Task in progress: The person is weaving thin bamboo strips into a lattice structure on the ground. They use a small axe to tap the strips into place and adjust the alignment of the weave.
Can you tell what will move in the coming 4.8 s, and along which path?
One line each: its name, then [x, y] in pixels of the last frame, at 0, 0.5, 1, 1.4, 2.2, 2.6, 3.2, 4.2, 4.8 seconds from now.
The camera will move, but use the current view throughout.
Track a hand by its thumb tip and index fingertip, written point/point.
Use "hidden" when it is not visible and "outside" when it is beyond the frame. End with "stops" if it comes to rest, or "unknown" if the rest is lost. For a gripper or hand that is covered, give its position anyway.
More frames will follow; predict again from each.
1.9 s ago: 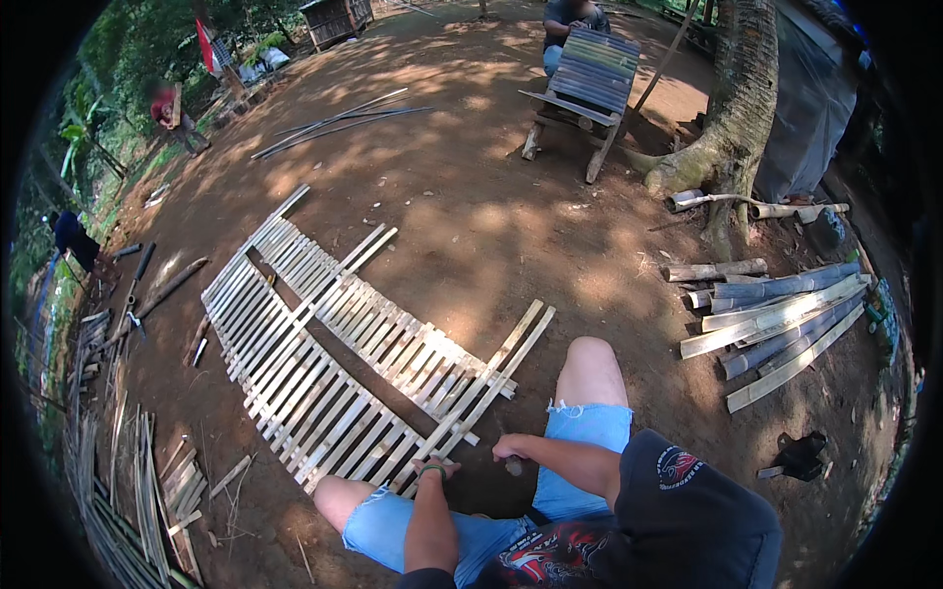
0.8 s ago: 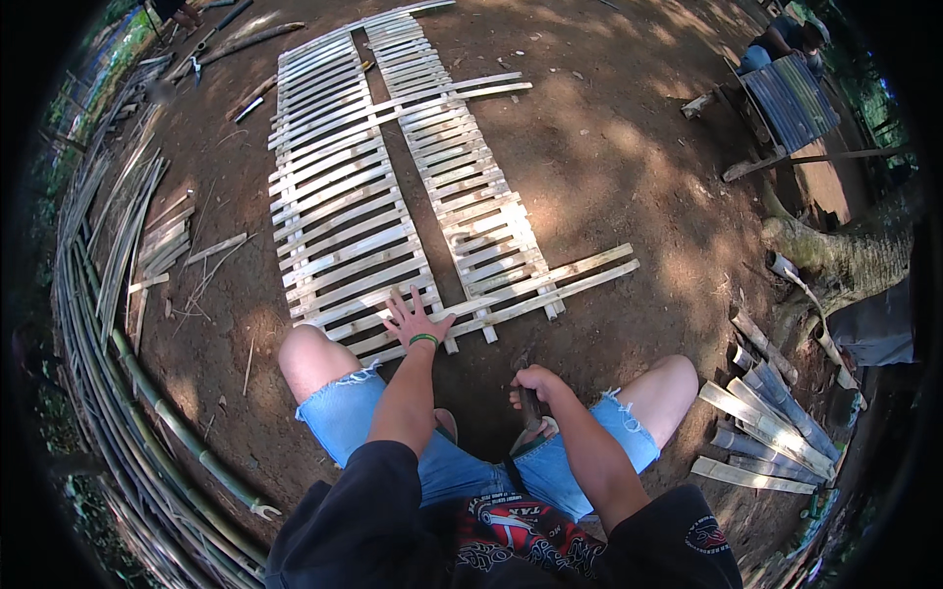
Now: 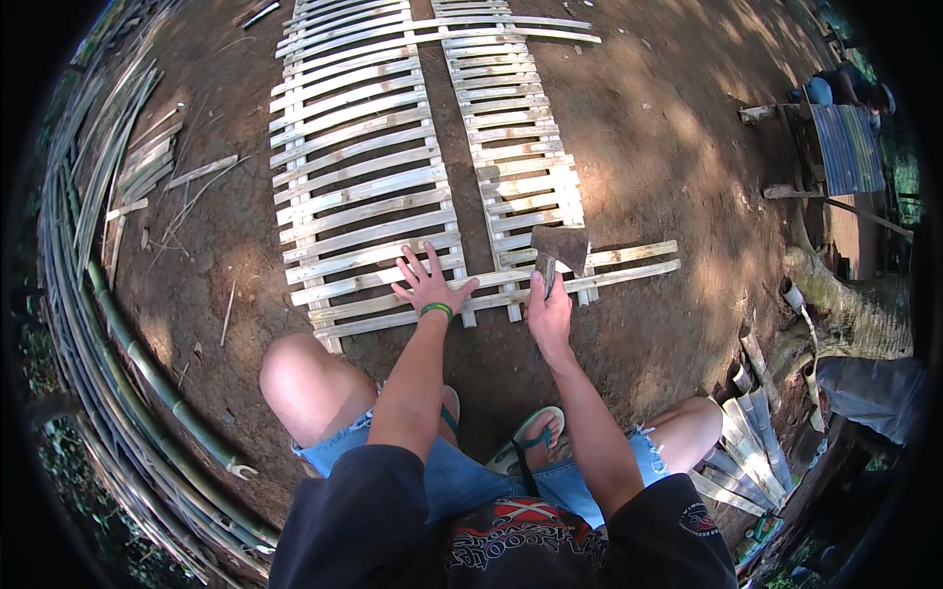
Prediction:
small axe: [551, 274] [529, 299] [529, 292] [568, 305] [532, 280] [530, 279] [532, 269] [524, 207] [523, 264]
right hand: [534, 273]/[536, 276] [521, 308]/[537, 307] [523, 305]/[531, 313] [550, 309]/[554, 311] [523, 290]/[534, 297] [525, 287]/[540, 289] [517, 269]/[530, 272] [515, 218]/[527, 226] [516, 270]/[532, 274]

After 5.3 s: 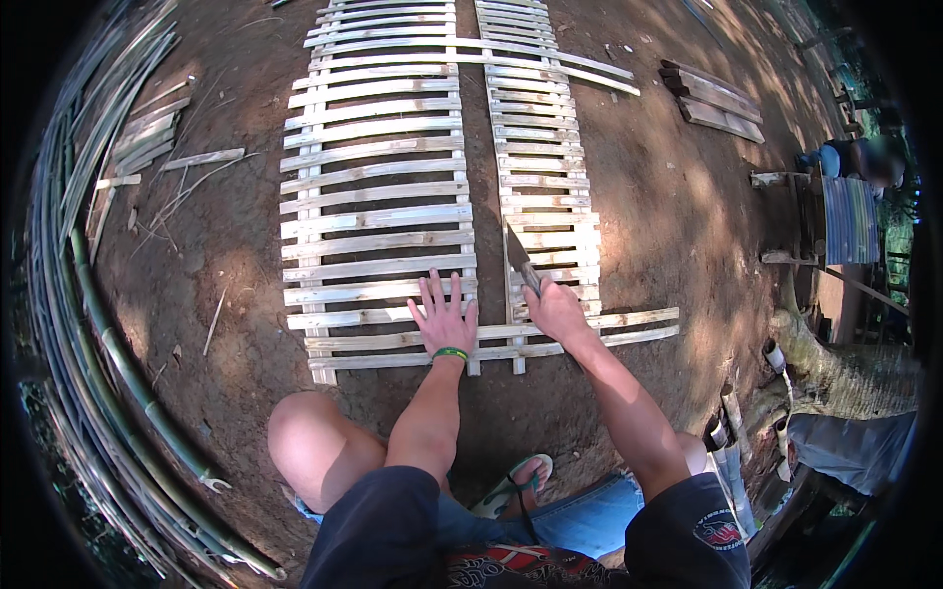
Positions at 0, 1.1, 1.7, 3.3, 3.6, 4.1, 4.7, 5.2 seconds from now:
small axe: [529, 275] [544, 233] [528, 273] [617, 360] [613, 364] [624, 362] [611, 342] [549, 289]
right hand: [526, 291]/[542, 295] [532, 238]/[538, 245] [524, 284]/[544, 283] [610, 364]/[614, 376] [609, 368]/[616, 380] [619, 363]/[618, 380] [599, 344]/[599, 356] [539, 295]/[539, 306]

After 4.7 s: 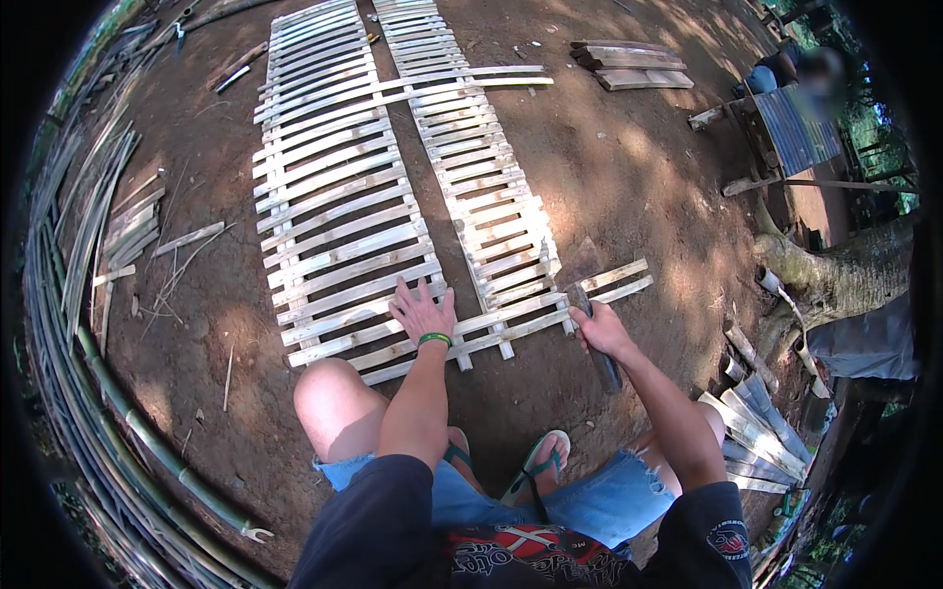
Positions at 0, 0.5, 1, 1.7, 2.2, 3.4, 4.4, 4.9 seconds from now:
small axe: [582, 303] [512, 273] [477, 233] [503, 255] [486, 189] [494, 227] [479, 200] [479, 196]
left hand: [447, 292]/[415, 275] [421, 273]/[395, 253] [423, 279]/[395, 259] unknown
right hand: [570, 308]/[576, 320] [500, 278]/[506, 290] [469, 240]/[488, 240] [483, 258]/[501, 260] [473, 190]/[487, 205] [483, 229]/[500, 226] [472, 206]/[489, 203] [468, 197]/[485, 201]

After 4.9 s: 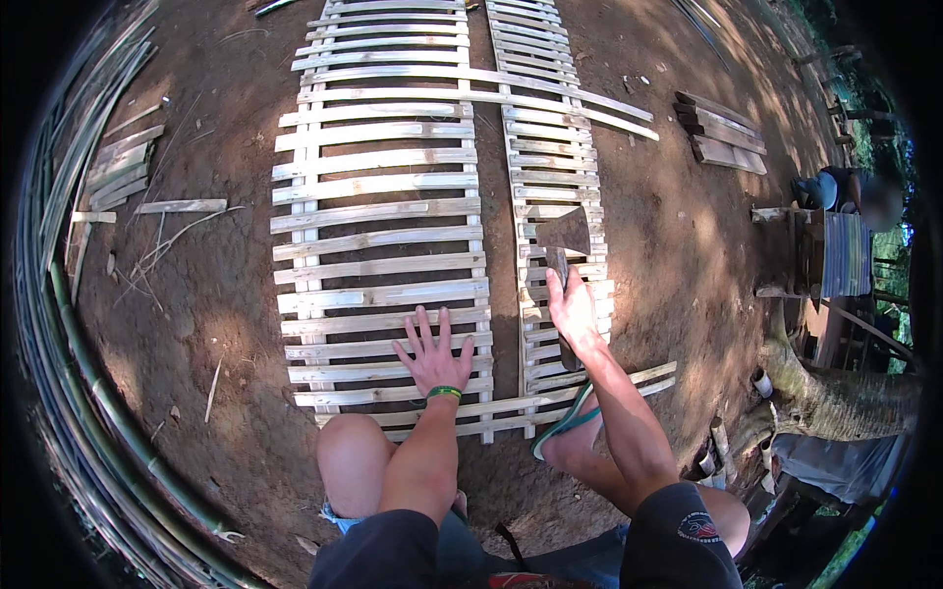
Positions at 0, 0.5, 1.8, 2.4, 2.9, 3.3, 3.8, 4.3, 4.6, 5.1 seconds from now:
small axe: [558, 265] [633, 318] [694, 427] [694, 427] [694, 427] [694, 427] [694, 427] [694, 427] [645, 496] outside
bamboo slat lattice: [486, 188] [486, 188] [495, 205] [499, 206] [494, 210] [521, 209] [508, 191] [501, 175] [491, 167] [481, 174]
flat bamboo plank: [520, 302] [520, 302] hidden hidden [508, 290] [516, 268] [507, 243] stops
left hand: [469, 341]/[444, 309] [470, 337]/[444, 306] [492, 418]/[495, 386] [502, 442]/[504, 401] [501, 445]/[509, 406] [504, 442]/[512, 403] [503, 435]/[509, 397] [503, 431]/[508, 395] [499, 420]/[503, 387] [500, 418]/[504, 385]
right hand: [551, 272]/[563, 274] [613, 303]/[616, 317] [503, 424]/[533, 418] [506, 386]/[524, 376] [508, 372]/[526, 361] [520, 372]/[536, 364] [562, 372]/[582, 361] [585, 425]/[622, 413] [581, 443]/[602, 440] [600, 480]/[584, 486]

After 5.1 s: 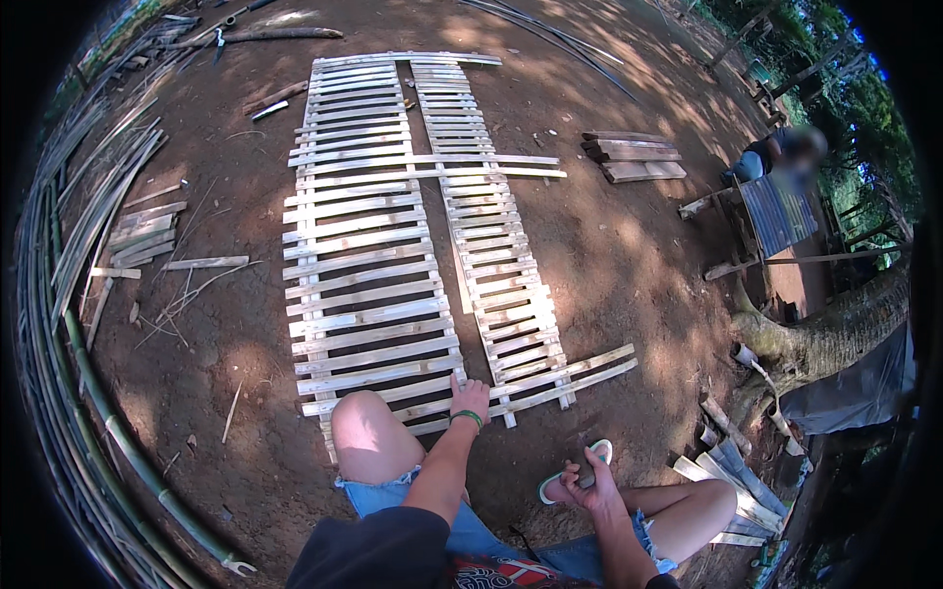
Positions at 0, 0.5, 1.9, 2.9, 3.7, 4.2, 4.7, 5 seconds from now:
small axe: [584, 468] [644, 246] [469, 163] [462, 174] [459, 172] [456, 166] [456, 167] [464, 164]
left hand: [486, 421]/[484, 391] [504, 373]/[480, 347] unknown
right hand: [587, 450]/[573, 460] [623, 253]/[612, 256] [500, 248]/[511, 253] [500, 248]/[515, 257] [504, 272]/[513, 271] [489, 232]/[503, 239] [499, 244]/[511, 246] [497, 232]/[507, 234]

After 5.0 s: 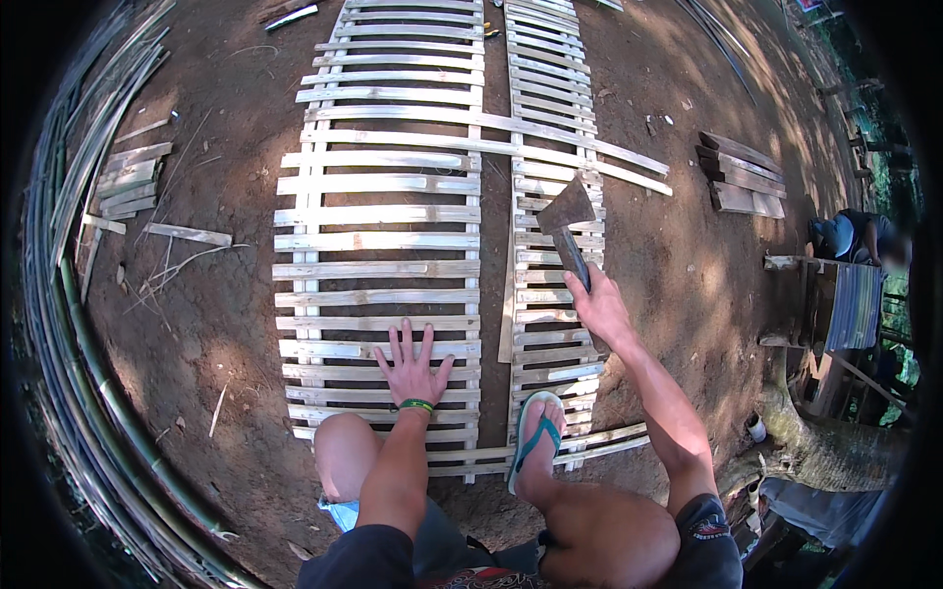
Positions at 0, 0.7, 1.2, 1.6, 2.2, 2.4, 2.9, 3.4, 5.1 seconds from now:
small axe: [569, 246] [559, 240] [560, 237] [552, 209] [562, 225] [550, 239] [551, 205] [562, 197] [565, 166]
right hand: [568, 274]/[579, 273] [563, 267]/[575, 267] [561, 262]/[572, 264] [559, 226]/[573, 232] [557, 249]/[569, 247] [550, 262]/[560, 269] [558, 223]/[574, 229] [558, 223]/[568, 234] [558, 186]/[564, 195]

